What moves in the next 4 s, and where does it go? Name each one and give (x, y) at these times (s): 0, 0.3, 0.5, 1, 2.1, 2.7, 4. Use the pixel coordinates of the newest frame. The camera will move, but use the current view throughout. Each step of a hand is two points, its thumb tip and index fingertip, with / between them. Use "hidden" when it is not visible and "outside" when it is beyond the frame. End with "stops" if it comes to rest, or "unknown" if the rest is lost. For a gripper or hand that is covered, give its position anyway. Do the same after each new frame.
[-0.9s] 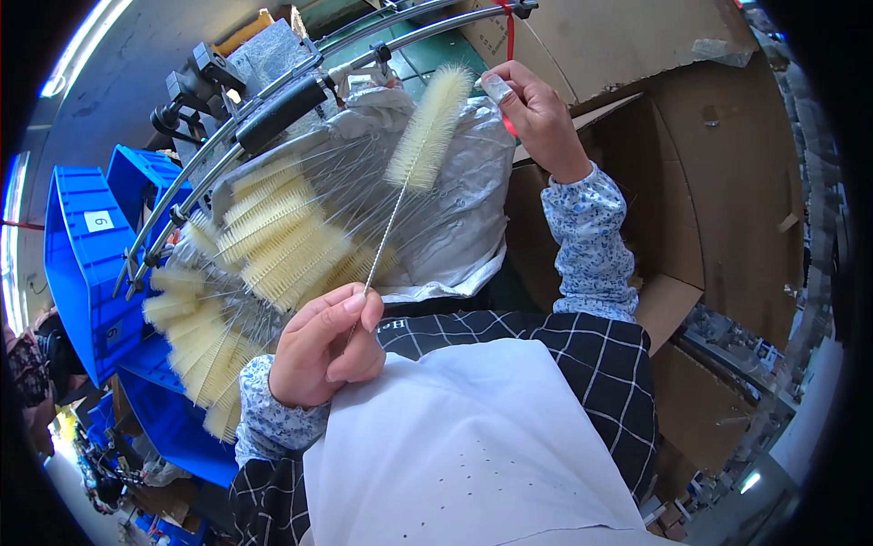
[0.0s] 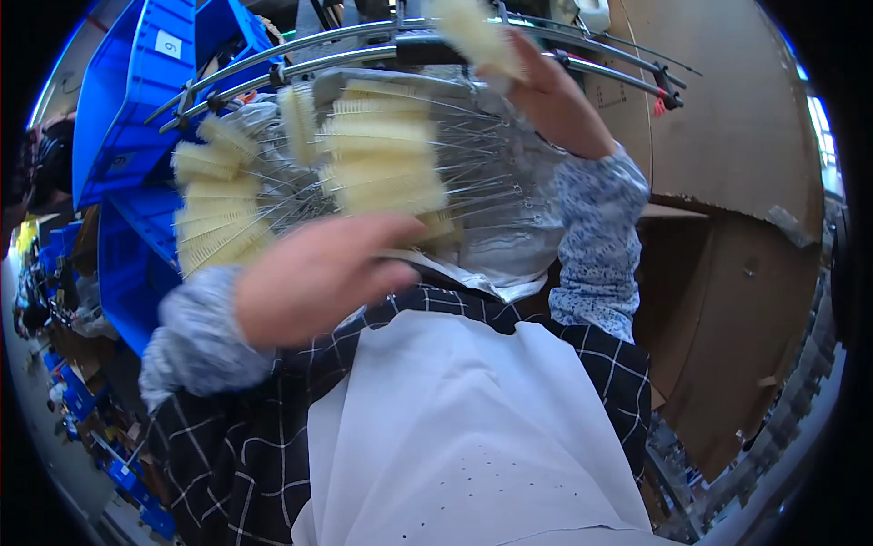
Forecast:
yellow bottle brush with wire handle: (473, 33) (366, 104) (370, 118) hidden hidden hidden hidden
yellow bottle brush with wire handle: (297, 123) (297, 123) (291, 140) (120, 99) outside outside outside
left hand: (390, 273)/(411, 225) (282, 125)/(311, 94) (291, 122)/(302, 107) unknown
right hand: (486, 77)/(475, 40) (393, 112)/(385, 93) (404, 124)/(401, 112) (310, 14)/(258, 25) (460, 1)/outside (465, 0)/outside (487, 13)/outside

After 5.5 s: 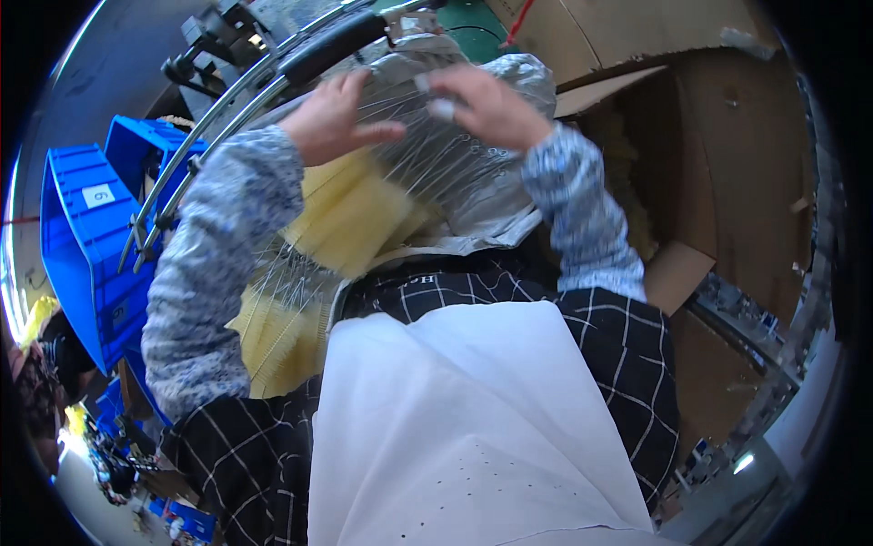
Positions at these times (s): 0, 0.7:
left hand: (396, 134)/(365, 74) (411, 162)/(396, 129)
right hand: (438, 100)/(429, 84) (460, 152)/(421, 148)

